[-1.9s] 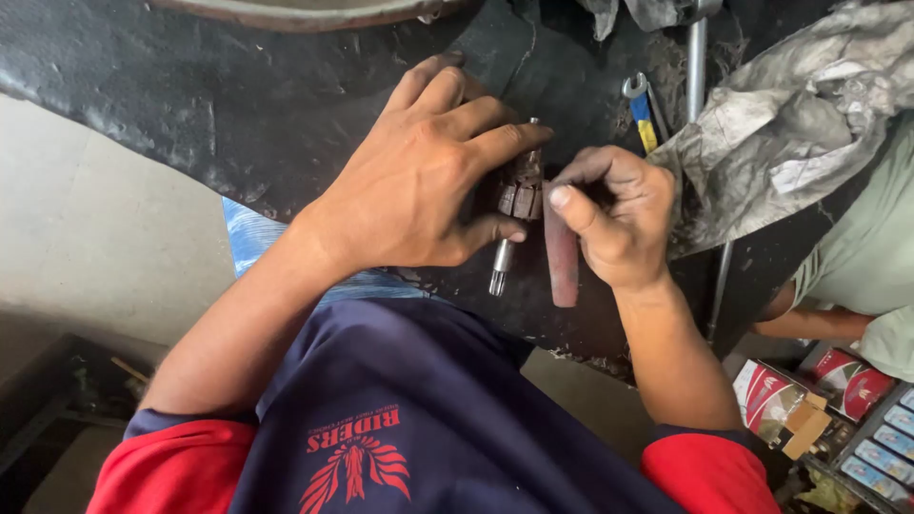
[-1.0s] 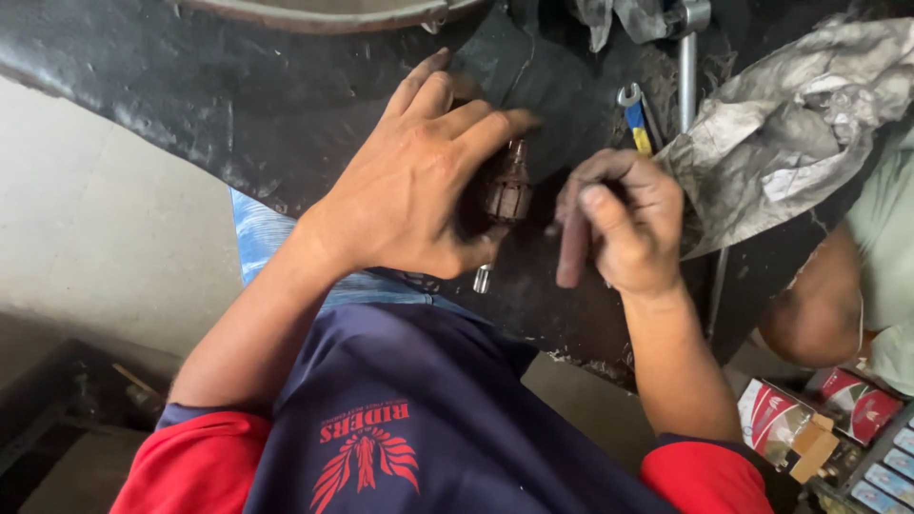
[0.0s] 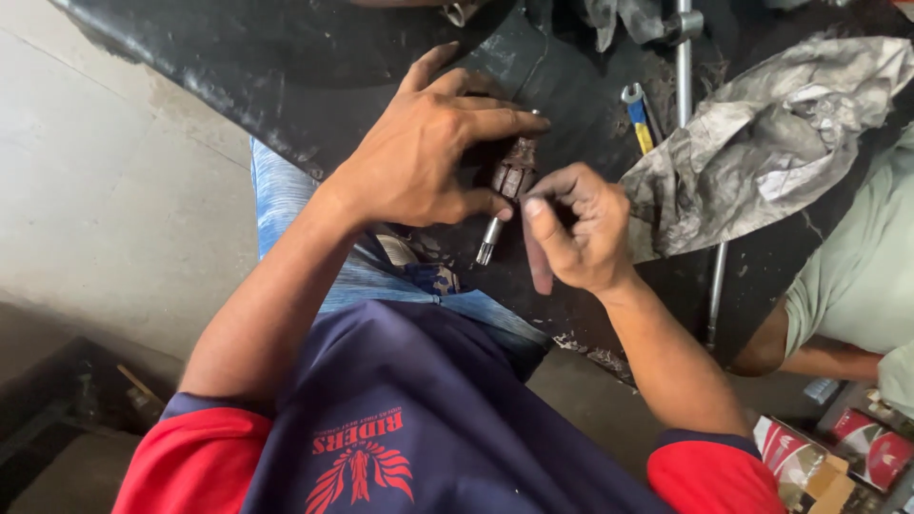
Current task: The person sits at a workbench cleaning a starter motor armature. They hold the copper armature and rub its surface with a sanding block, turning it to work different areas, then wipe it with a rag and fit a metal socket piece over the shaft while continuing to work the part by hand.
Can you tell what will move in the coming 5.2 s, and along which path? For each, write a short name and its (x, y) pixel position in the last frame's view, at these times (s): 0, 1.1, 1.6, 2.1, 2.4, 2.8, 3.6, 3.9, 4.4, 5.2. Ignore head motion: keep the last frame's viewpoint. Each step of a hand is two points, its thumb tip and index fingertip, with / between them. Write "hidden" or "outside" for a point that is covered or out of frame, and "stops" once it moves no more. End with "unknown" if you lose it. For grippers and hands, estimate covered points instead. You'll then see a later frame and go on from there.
folded reddish sandpaper: (537, 253) (535, 243) (530, 248) (534, 237) (537, 240) (537, 234) (549, 228) (550, 235) (555, 238) (552, 248)
left hand: (497, 217)/(540, 119) (492, 213)/(534, 117) (488, 219)/(531, 123) (488, 217)/(531, 122) (495, 217)/(531, 120) (496, 214)/(527, 116) (506, 219)/(528, 120) (504, 218)/(529, 120) (511, 219)/(534, 121) (514, 227)/(538, 121)
right hand: (534, 202)/(539, 202) (533, 194)/(541, 194) (533, 202)/(542, 193) (539, 187)/(547, 182) (540, 196)/(551, 188) (544, 183)/(552, 177) (553, 175)/(561, 173) (549, 183)/(556, 181) (556, 186)/(562, 186) (550, 193)/(559, 196)

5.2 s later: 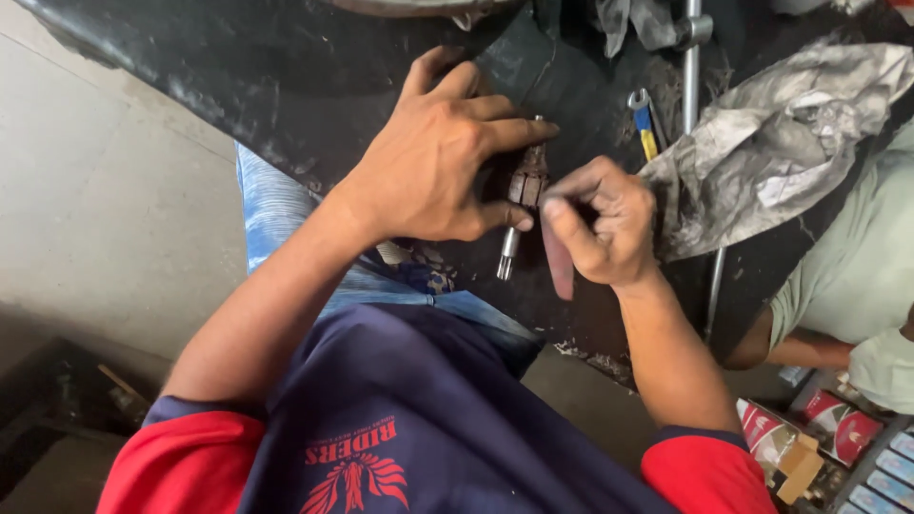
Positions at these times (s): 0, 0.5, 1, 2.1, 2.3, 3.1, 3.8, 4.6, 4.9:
copper starter motor armature: (526, 188) (526, 186) (524, 189) (522, 179) (517, 181) (521, 179) (512, 190) (480, 220) (480, 220)
folded reddish sandpaper: (557, 253) (554, 252) (553, 255) (577, 234) (558, 224) (544, 243) (564, 239) (543, 282) (522, 253)
left hand: (520, 233)/(547, 126) (518, 230)/(547, 126) (517, 232)/(547, 130) (507, 208)/(545, 114) (497, 217)/(536, 117) (504, 212)/(545, 114) (491, 227)/(541, 121) (498, 251)/(476, 153) (491, 255)/(481, 151)
right hand: (556, 198)/(564, 200) (552, 202)/(560, 198) (551, 204)/(560, 201) (583, 178)/(584, 178) (562, 173)/(560, 174) (550, 198)/(558, 201) (572, 203)/(570, 179) (547, 245)/(544, 239) (520, 217)/(522, 211)

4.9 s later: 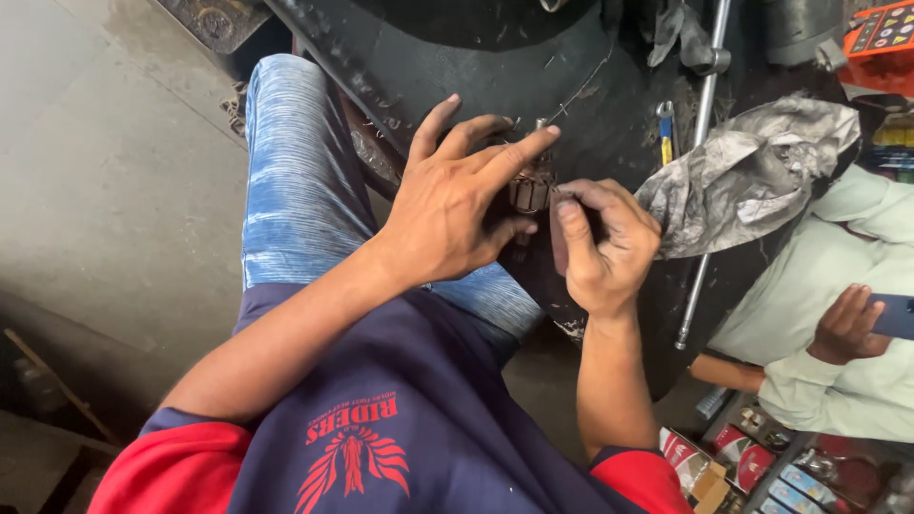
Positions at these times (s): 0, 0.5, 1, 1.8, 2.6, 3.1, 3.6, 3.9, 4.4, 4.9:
folded reddish sandpaper: (558, 233) (540, 221) (545, 220) (537, 228) (545, 232) (535, 227) (533, 230) (533, 230) (548, 230) (539, 235)
left hand: (528, 230)/(553, 124) (521, 217)/(555, 126) (521, 210)/(553, 121) (513, 208)/(557, 119) (524, 208)/(558, 117) (519, 198)/(552, 115) (520, 201)/(553, 119) (515, 207)/(553, 122) (523, 208)/(552, 118) (522, 199)/(552, 113)

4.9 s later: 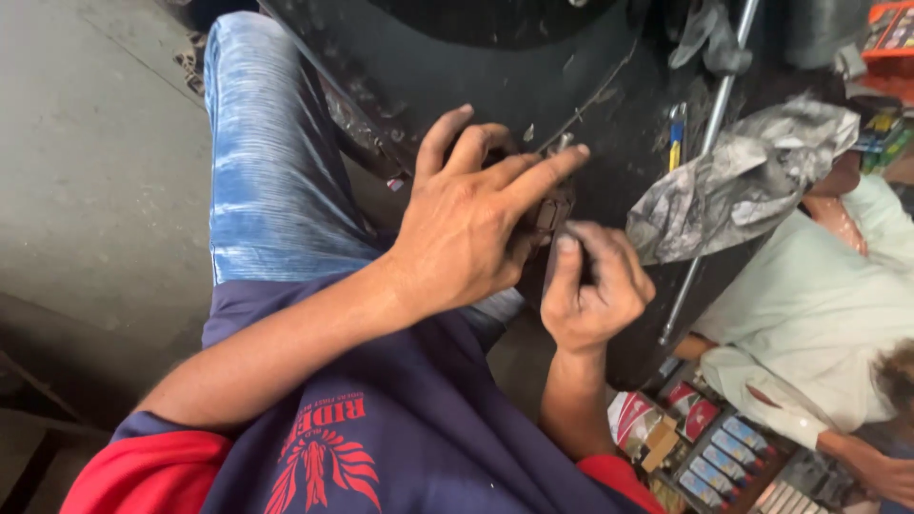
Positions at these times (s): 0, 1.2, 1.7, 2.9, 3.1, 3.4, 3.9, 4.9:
folded reddish sandpaper: (551, 263) (544, 266) (556, 259) (543, 273) (566, 277) (555, 261) (546, 255) (557, 268)
left hand: (537, 226)/(579, 145) (529, 231)/(580, 155) (536, 233)/(579, 145) (533, 241)/(583, 152) (540, 245)/(587, 154) (535, 244)/(585, 162) (537, 241)/(589, 154) (553, 243)/(546, 183)
right hand: (570, 231)/(576, 218) (563, 234)/(570, 224) (575, 222)/(579, 213) (560, 250)/(564, 241) (588, 243)/(590, 234) (569, 234)/(571, 226) (565, 228)/(568, 218) (577, 235)/(579, 228)

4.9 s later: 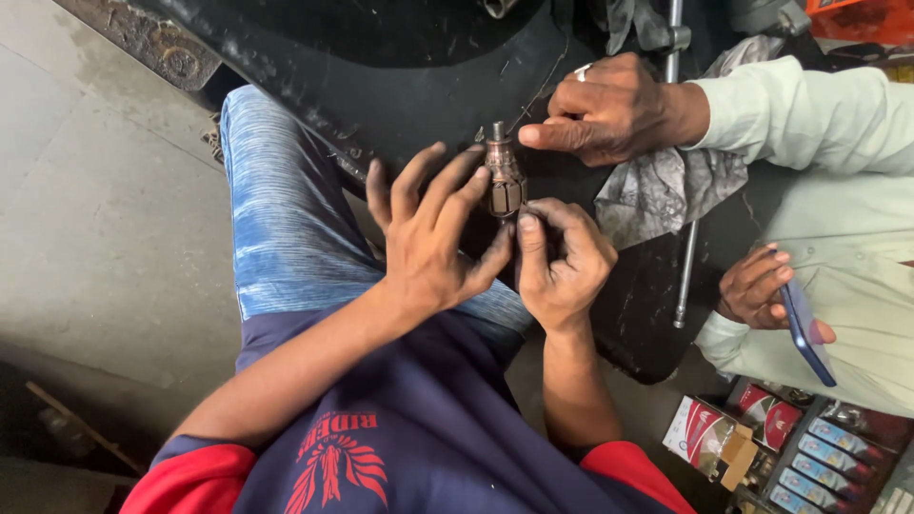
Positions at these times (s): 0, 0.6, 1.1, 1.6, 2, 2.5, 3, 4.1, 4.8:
copper starter motor armature: (506, 193) (500, 192) (499, 193) (499, 188) (502, 192) (504, 183) (500, 182) (519, 160) (508, 176)
folded reddish sandpaper: (518, 246) (518, 243) (513, 222) (512, 228) (513, 251) (588, 241) (592, 224) (583, 219) (573, 214)
left hand: (508, 222)/(482, 167) (489, 268)/(505, 250) (488, 266)/(500, 258) (488, 253)/(491, 251) (488, 261)/(492, 262) (458, 248)/(457, 222) (441, 234)/(453, 203) (507, 200)/(490, 133) (496, 202)/(513, 144)
right hand: (530, 211)/(532, 204) (529, 211)/(532, 204) (522, 196)/(524, 192) (522, 201)/(525, 195) (521, 228)/(524, 223) (624, 206)/(614, 198) (583, 227)/(595, 213) (591, 207)/(580, 189) (621, 244)/(614, 242)

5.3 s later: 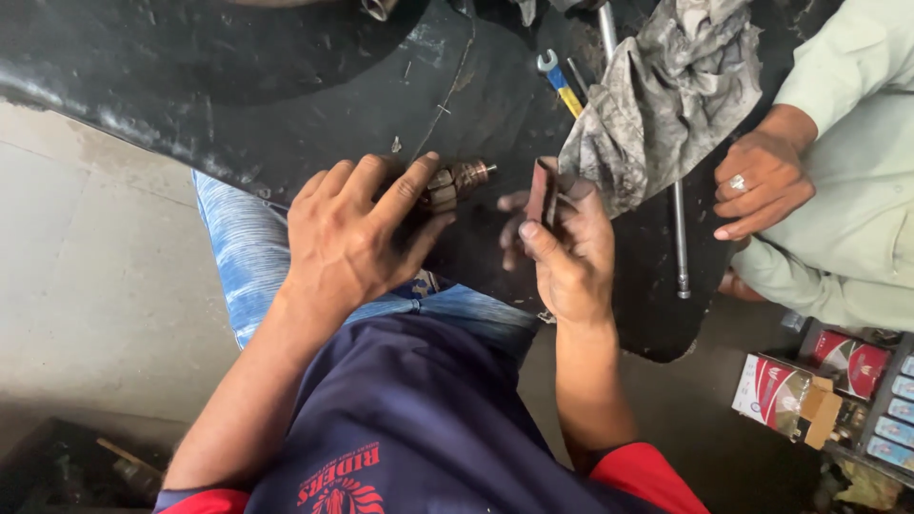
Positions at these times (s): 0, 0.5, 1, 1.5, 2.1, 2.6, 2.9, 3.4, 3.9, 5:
copper starter motor armature: (440, 188) (449, 196) (447, 190) (443, 183) (445, 200) (430, 239) (428, 236) (422, 224) (419, 219) (420, 212)
folded reddish sandpaper: (540, 198) (489, 171) (468, 160) (478, 177) (538, 206) (467, 201) (460, 205) (457, 201) (457, 206) (480, 236)
left hand: (443, 213)/(433, 152) (452, 219)/(441, 162) (447, 214)/(434, 155) (446, 210)/(430, 148) (446, 219)/(430, 169) (441, 263)/(408, 205) (442, 261)/(408, 204) (439, 246)/(402, 201) (435, 236)/(398, 198) (428, 213)/(398, 188)
right hand: (527, 225)/(543, 168) (506, 189)/(515, 181) (482, 175)/(480, 163) (495, 199)/(487, 181) (545, 227)/(548, 191) (485, 220)/(485, 193) (481, 226)/(476, 198) (482, 219)/(470, 190) (482, 230)/(471, 195) (501, 255)/(497, 226)

